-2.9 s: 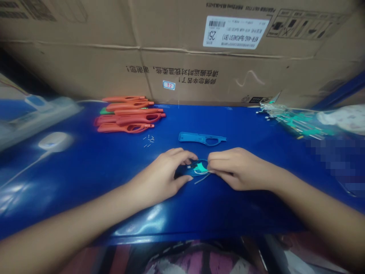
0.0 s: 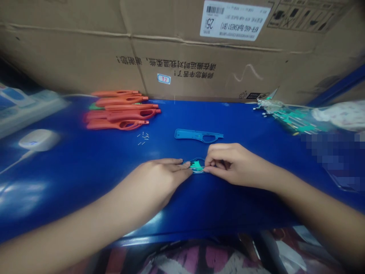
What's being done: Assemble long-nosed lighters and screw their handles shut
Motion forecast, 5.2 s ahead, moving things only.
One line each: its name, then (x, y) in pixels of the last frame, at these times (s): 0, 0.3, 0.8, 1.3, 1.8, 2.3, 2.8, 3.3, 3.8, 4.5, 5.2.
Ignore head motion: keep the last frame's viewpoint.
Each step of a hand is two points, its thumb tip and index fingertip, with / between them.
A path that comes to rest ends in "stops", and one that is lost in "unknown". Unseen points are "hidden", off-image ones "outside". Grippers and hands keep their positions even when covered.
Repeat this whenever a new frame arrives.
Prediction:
small white lever part: hidden hidden hidden hidden hidden hidden hidden hidden (268, 96) (187, 145) (190, 158)
left hand: (183, 180)/(195, 174) (179, 175)/(189, 174) (178, 175)/(186, 175) (180, 172)/(186, 170) (181, 174)/(186, 176) (185, 174)/(187, 169) (189, 171)/(191, 169) (188, 166)/(188, 167) (191, 166)/(196, 159) (185, 150)/(185, 153) (194, 154)/(188, 164)
right hand: (206, 168)/(209, 171) (206, 169)/(209, 171) (207, 170)/(210, 172) (203, 165)/(206, 167) (199, 165)/(206, 168) (231, 129)/(224, 128) (291, 102)/(296, 88) (285, 106)/(281, 103) (269, 99)/(267, 96) (202, 171)/(203, 154) (197, 169)/(200, 169)

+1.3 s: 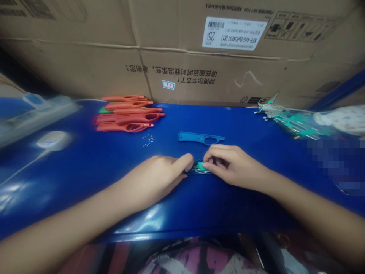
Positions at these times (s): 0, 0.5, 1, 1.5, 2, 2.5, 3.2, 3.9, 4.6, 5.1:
small white lever part: hidden hidden hidden hidden hidden (267, 100) (189, 146) (192, 158) stops
left hand: (183, 172)/(188, 170) (184, 174)/(188, 176) (187, 174)/(190, 169) (192, 171)/(193, 169) (191, 166)/(191, 167) (193, 166)/(198, 160) (188, 151)/(187, 153) (196, 155)/(191, 165) (196, 157)/(195, 163) (196, 157)/(196, 163)
right hand: (204, 166)/(207, 168) (201, 165)/(207, 169) (231, 131)/(225, 130) (290, 106)/(294, 93) (285, 110)/(281, 107) (268, 103)/(266, 101) (204, 171)/(204, 155) (199, 169)/(202, 169) (198, 163)/(201, 166) (198, 160)/(202, 165)

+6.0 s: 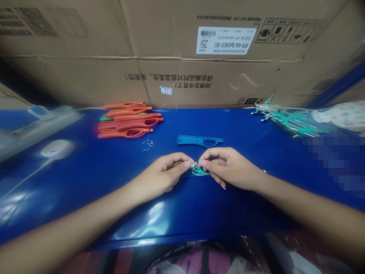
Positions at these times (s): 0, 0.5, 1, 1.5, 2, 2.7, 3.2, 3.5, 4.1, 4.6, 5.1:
small white lever part: (193, 165) (194, 165) (194, 166) (194, 166) (194, 166) (194, 163) (193, 163) (194, 163) (195, 164) (185, 169) (186, 170)
left hand: (195, 163)/(194, 168) (195, 162)/(194, 169) (195, 163)/(192, 173) (195, 163)/(191, 174) (195, 163)/(191, 174) (195, 161)/(192, 170) (194, 160)/(191, 169) (194, 162)/(190, 171) (194, 161)/(191, 170) (183, 165)/(180, 169) (184, 171)/(185, 167)
right hand: (197, 164)/(200, 168) (197, 163)/(200, 168) (197, 164)/(200, 169) (195, 164)/(200, 169) (196, 165)/(199, 170) (197, 161)/(200, 167) (196, 162)/(197, 166) (196, 162)/(198, 168) (196, 166)/(199, 168) (200, 179)/(190, 164) (202, 176)/(192, 166)

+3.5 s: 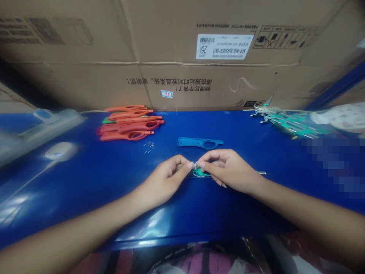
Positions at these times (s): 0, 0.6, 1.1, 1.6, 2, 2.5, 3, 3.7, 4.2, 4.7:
small white lever part: (194, 165) (195, 165) (186, 170) (187, 171) (187, 171) (188, 172) hidden hidden hidden hidden
left hand: (195, 163)/(191, 172) (194, 163)/(191, 171) (184, 167)/(181, 171) (184, 173)/(185, 169) (183, 173)/(187, 171) (178, 175)/(183, 171) (189, 175)/(197, 174) (188, 174)/(203, 174) (188, 175)/(200, 173) (185, 175)/(198, 173)
right hand: (196, 164)/(198, 169) (196, 167)/(200, 170) (201, 180)/(191, 165) (202, 178)/(193, 167) (205, 178)/(192, 167) (206, 174)/(194, 166) (206, 171)/(194, 166) (206, 171)/(195, 167) (207, 170)/(195, 168) (213, 169)/(211, 173)

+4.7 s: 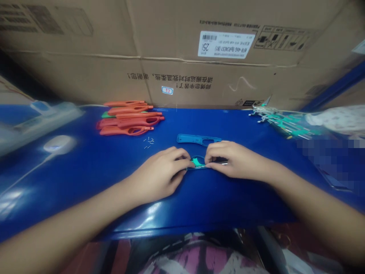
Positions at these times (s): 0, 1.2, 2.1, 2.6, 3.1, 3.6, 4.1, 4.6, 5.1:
blue handle cover half: (198, 139) (198, 139) (205, 135) (198, 153) (196, 157) (196, 160) (196, 161) (197, 162) (196, 156)
green plastic trigger: (197, 162) (197, 162) (197, 162) (197, 162) (197, 162) (197, 162) (197, 162) (207, 160) hidden
left hand: (185, 170)/(196, 168) (184, 168)/(191, 164) (188, 158)/(194, 142) (186, 161)/(194, 146) (183, 166)/(192, 153) (183, 168)/(192, 157) (185, 169)/(193, 159) (186, 169)/(189, 157) (187, 164)/(189, 151)
right hand: (211, 165)/(209, 168) (210, 159)/(206, 160) (216, 134)/(217, 137) (210, 148)/(202, 141) (207, 166)/(199, 153) (207, 167)/(199, 155) (207, 168)/(200, 155) (205, 167)/(199, 154) (208, 161)/(204, 155)

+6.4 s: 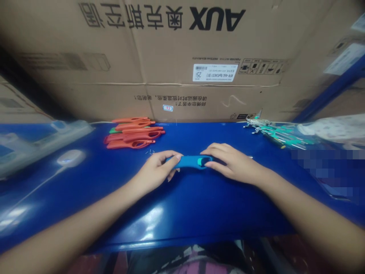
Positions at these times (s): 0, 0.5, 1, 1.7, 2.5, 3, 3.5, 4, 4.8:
blue lighter body with long metal nozzle: (202, 163) (196, 168) (198, 161) (201, 154) (196, 163) (197, 171) (197, 167) (199, 167) (208, 165)
blue handle cover half: (192, 161) (188, 169) (188, 162) (190, 156) (187, 164) (189, 173) (187, 167) (189, 166) (195, 164)
green plastic trigger: (200, 161) hidden hidden hidden (193, 165) (194, 166) (195, 168) (196, 167) (204, 166)
left hand: (183, 156)/(185, 162) (190, 176)/(195, 165) (187, 169)/(190, 163) (183, 165)/(188, 156) (188, 169)/(184, 178) (184, 181)/(189, 174) (187, 174)/(186, 178) (188, 173)/(191, 162) (182, 170)/(186, 161)
right hand: (205, 166)/(201, 157) (209, 169)/(197, 165) (211, 162)/(208, 159) (217, 154)/(214, 139) (211, 164)/(205, 161) (209, 172)/(204, 172) (208, 168)/(204, 167) (209, 167)/(216, 166) (250, 135)/(247, 134)

